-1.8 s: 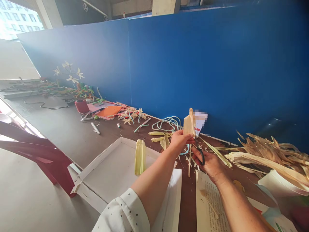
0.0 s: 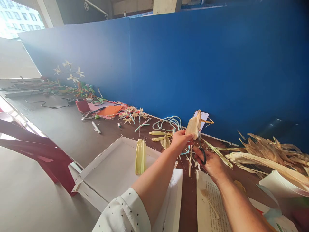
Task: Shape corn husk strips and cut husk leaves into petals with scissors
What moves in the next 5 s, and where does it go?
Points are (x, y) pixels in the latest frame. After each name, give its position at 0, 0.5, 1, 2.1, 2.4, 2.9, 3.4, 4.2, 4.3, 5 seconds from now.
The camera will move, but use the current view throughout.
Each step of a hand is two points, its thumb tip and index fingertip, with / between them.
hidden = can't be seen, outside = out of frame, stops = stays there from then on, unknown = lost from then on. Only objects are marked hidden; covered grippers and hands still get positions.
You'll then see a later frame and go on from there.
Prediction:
left hand: (195, 134)/(193, 135) (195, 133)/(191, 134) (195, 134)/(190, 136) (197, 138)/(193, 138) (198, 137)/(193, 138) (200, 138)/(195, 139) stops

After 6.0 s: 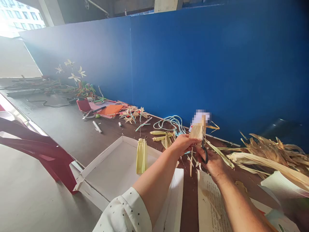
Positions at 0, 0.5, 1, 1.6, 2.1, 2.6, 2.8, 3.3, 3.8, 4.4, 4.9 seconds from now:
dried tan corn husk leaf: (198, 131) (199, 129) (199, 128) (199, 129) (199, 129) (201, 128) (202, 127) (200, 125) (200, 124) (196, 124) (195, 124)
left hand: (204, 140)/(196, 140) (201, 138)/(194, 139) (198, 134)/(191, 137) (194, 132)/(189, 135) (195, 131)/(189, 136) (197, 135)/(191, 137) stops

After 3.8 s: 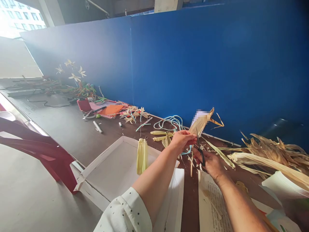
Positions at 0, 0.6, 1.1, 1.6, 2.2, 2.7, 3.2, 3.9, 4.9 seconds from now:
dried tan corn husk leaf: (200, 124) (196, 124) (195, 124) (192, 125) (192, 124) (192, 124) (192, 124) (192, 126) (193, 126)

